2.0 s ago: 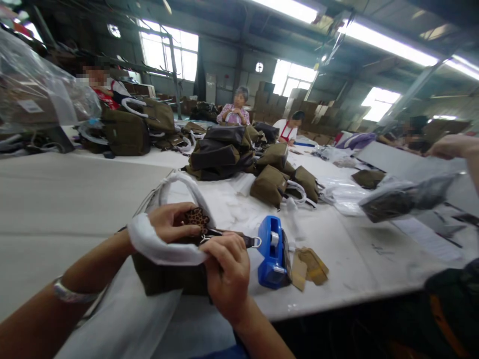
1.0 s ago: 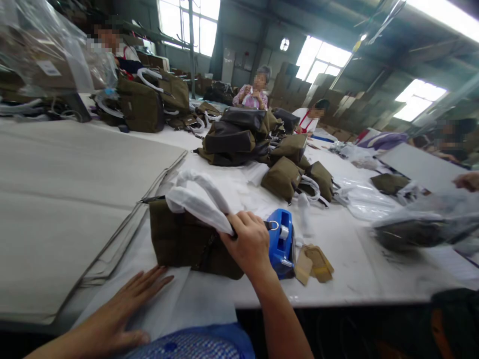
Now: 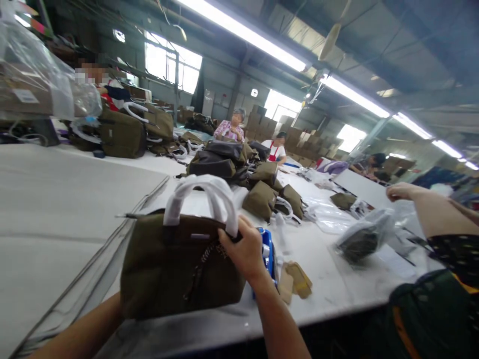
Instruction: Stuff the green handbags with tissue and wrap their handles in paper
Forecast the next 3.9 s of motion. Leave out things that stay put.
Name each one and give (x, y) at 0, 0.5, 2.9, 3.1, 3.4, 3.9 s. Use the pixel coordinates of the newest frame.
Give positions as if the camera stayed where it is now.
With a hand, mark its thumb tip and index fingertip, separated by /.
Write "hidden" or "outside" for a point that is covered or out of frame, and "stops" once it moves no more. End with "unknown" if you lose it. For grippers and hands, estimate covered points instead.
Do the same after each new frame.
olive green handbag with wrapped handles: (183, 261) (185, 266) hidden (164, 328) (171, 339) (151, 341)
thin white wrapping sheet: (183, 258) (172, 229) stops
right hand: (224, 229)/(228, 237) (217, 241)/(216, 244) unknown

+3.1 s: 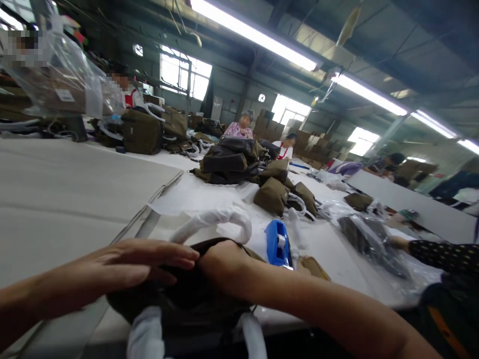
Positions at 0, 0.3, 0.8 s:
olive green handbag with wrapped handles: (187, 294) (199, 294) (182, 293)
left hand: (165, 269)/(188, 263) (187, 278)/(198, 248) unknown
right hand: (203, 280)/(201, 271) (216, 258)/(213, 251) (213, 275)/(209, 274)

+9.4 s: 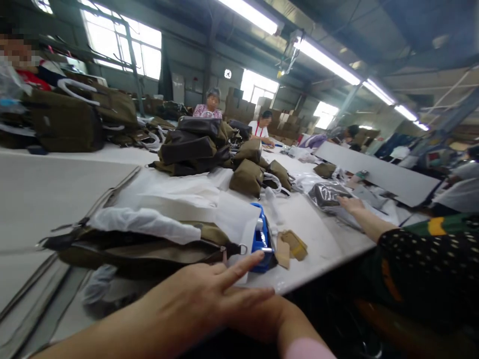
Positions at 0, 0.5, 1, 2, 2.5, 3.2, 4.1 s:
thin white wrapping sheet: (183, 191) (253, 198) (240, 240) (225, 182) stops
large tissue paper sheet: (45, 199) (45, 199) (45, 199) (45, 199) (45, 199) (45, 199) outside
left hand: (227, 300)/(259, 291) (244, 183)/(240, 188) (239, 213)/(238, 206) (241, 185)/(242, 186) outside outside outside

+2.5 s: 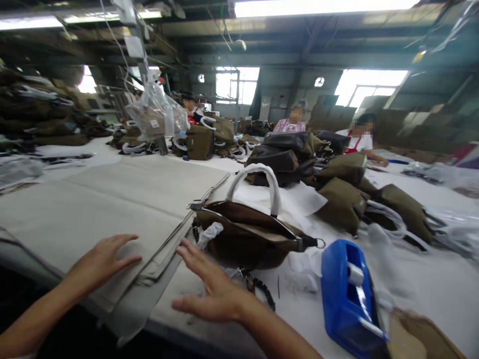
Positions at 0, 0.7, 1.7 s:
large tissue paper sheet: (120, 209) (120, 209) (84, 256)
left hand: (142, 251)/(138, 237) (139, 245)/(134, 246) (139, 271)/(145, 244)
right hand: (172, 308)/(177, 246) (170, 263)/(171, 242) (185, 241)/(176, 245)

